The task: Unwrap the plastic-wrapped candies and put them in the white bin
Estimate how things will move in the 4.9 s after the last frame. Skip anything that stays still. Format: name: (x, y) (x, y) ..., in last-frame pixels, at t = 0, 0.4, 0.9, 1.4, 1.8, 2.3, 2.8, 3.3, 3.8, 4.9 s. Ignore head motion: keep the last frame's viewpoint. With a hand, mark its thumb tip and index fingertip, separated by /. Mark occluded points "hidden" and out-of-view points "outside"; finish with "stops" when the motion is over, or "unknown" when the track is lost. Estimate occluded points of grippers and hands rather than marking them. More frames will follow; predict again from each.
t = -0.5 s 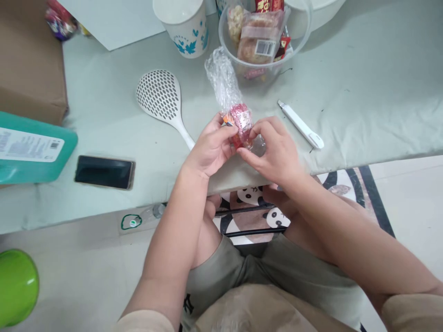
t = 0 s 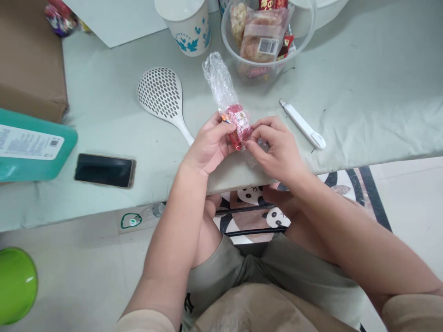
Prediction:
clear plastic wrap: (227, 100) (229, 103) (231, 107) (239, 108) (252, 108) (249, 115) (244, 128) (234, 131) (246, 116) (244, 154)
bunch of red wrapped candies: (238, 126) (238, 125) (234, 125) (242, 127) (248, 132) (244, 133) (248, 134) (245, 133) (247, 131) (252, 150)
left hand: (237, 127)/(238, 115) (230, 121)/(236, 116) (232, 115)/(228, 119) (238, 120)/(236, 117) (246, 118)/(236, 119) (237, 122)/(233, 131) (226, 128)/(228, 127) (222, 133)/(218, 120) (234, 146)/(231, 144) (249, 142)/(241, 138)
right hand: (248, 143)/(251, 148) (253, 132)/(259, 133) (260, 125)/(262, 126) (248, 133)/(260, 142) (249, 145)/(249, 150) (255, 138)/(243, 138) (248, 145)/(240, 121) (251, 145)/(242, 120) (250, 151)/(241, 143) (255, 142)/(245, 138)

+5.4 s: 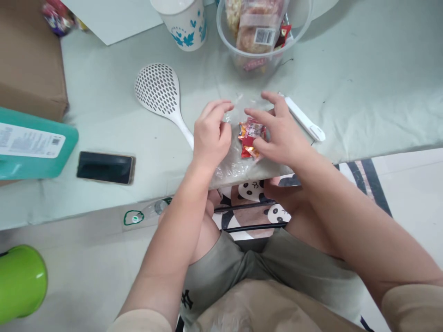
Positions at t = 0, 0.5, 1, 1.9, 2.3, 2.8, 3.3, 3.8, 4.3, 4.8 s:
clear plastic wrap: (239, 143) (236, 137) (241, 130) (242, 120) (254, 127) (260, 128) (253, 136) (255, 137) (243, 135) (243, 135)
left hand: (230, 117)/(235, 111) (220, 122)/(215, 105) (213, 122)/(214, 102) (240, 146)/(248, 127) (250, 164)/(249, 150) (246, 165)/(245, 157) (236, 178)/(234, 183) (247, 125)/(249, 107) (236, 117)/(235, 106) (224, 127)/(232, 130)
right hand: (254, 138)/(241, 112) (259, 127)/(252, 109) (275, 115)/(270, 107) (278, 134)/(264, 137) (294, 132)/(285, 139) (294, 131)/(287, 135) (296, 132)/(286, 135) (271, 116)/(262, 100) (267, 120)/(260, 101) (246, 145)/(236, 128)

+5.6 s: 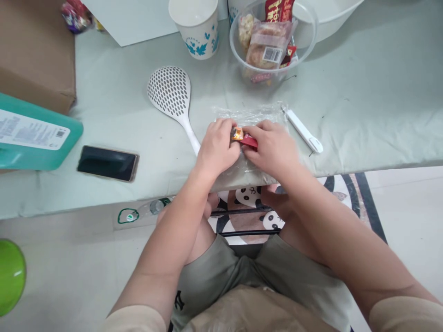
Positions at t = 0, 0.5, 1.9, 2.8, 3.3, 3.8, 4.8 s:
bunch of red wrapped candies: (249, 140) (262, 134) (268, 154) (268, 158) (268, 159) (271, 168) (271, 174)
orange wrapped candy: (237, 134) (242, 133) (238, 132) (230, 154) (220, 136) (252, 129) (252, 133)
left hand: (228, 141)/(238, 132) (230, 161)/(238, 123) (230, 129)/(233, 130) (226, 146)/(228, 150) (217, 125)/(214, 127) (249, 116)/(243, 120) (248, 124)/(244, 124)
right hand: (249, 146)/(242, 135) (261, 135)/(257, 119) (260, 159)/(258, 157) (261, 166)/(255, 163) (260, 168)/(254, 164) (263, 174)/(258, 174) (265, 180)/(260, 180)

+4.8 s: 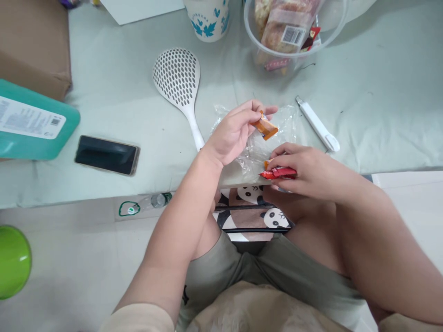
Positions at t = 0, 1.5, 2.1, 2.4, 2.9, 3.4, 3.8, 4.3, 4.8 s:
clear plastic wrap: (260, 143) (260, 143) (260, 143) (260, 143) (260, 143) (264, 143) (263, 143) (257, 101) (247, 106)
bunch of red wrapped candies: (279, 172) (299, 93) outside (321, 7) stops
orange wrapped candy: (264, 126) (275, 82) outside hidden hidden hidden hidden hidden hidden
left hand: (260, 116)/(256, 117) (261, 81)/(260, 80) outside/(271, 9) outside/(270, 12) (241, 12)/(270, 22) (258, 116)/(262, 93) (242, 114)/(242, 108) (231, 88)/(227, 93) (219, 85)/(217, 95)
right hand: (275, 179)/(268, 178) (293, 79)/(291, 82) outside outside (320, 23)/outside (321, 81)/(295, 106) (300, 117)/(292, 115) (304, 110)/(307, 101) (263, 126)/(284, 87)

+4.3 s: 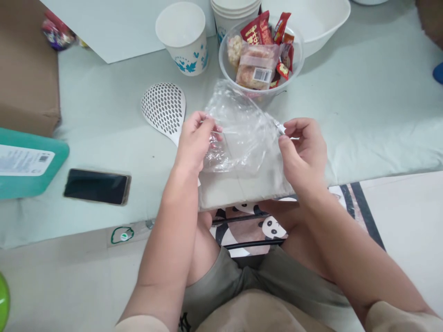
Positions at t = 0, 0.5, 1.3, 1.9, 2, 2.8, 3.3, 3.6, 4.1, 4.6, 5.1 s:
clear plastic wrap: (239, 131) (231, 135) (224, 140) (226, 141) (229, 144) (229, 145) (236, 151) (229, 151) (241, 143) (242, 136) (244, 143)
left hand: (215, 120)/(211, 125) (205, 117)/(204, 124) (197, 110)/(196, 118) (197, 118)/(196, 141) (191, 107)/(198, 143) (178, 102)/(201, 125) (198, 111)/(197, 142) (188, 113)/(191, 137) (206, 122)/(208, 136) (221, 166)/(223, 130) (211, 133)/(217, 146)
right hand: (280, 137)/(282, 130) (245, 155)/(262, 118) (250, 150)/(253, 131) (258, 138)/(260, 118) (258, 139)/(254, 124) (250, 148)/(258, 119) (283, 127)/(291, 117) (246, 154)/(255, 123) (274, 128)/(276, 127) (277, 123)/(283, 124) (280, 124)/(286, 122)

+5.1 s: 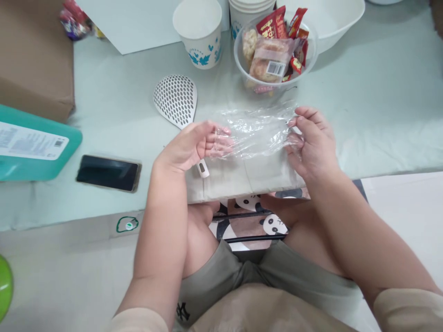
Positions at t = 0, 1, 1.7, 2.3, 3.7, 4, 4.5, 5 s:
clear plastic wrap: (255, 132) (244, 134) (241, 139) (243, 135) (238, 124) (242, 120) (248, 118) (245, 125)
left hand: (225, 119)/(229, 134) (211, 124)/(216, 110) (214, 123)/(211, 107) (209, 124)/(212, 120) (217, 120)/(195, 92) (215, 125)/(206, 110) (214, 121)/(208, 117) (192, 97)/(199, 119)
right hand: (291, 115)/(296, 114) (275, 129)/(274, 117) (274, 128)/(274, 122) (272, 136)/(277, 112) (264, 138)/(271, 126) (268, 135)/(278, 133) (276, 126)/(282, 117) (285, 117)/(288, 130)

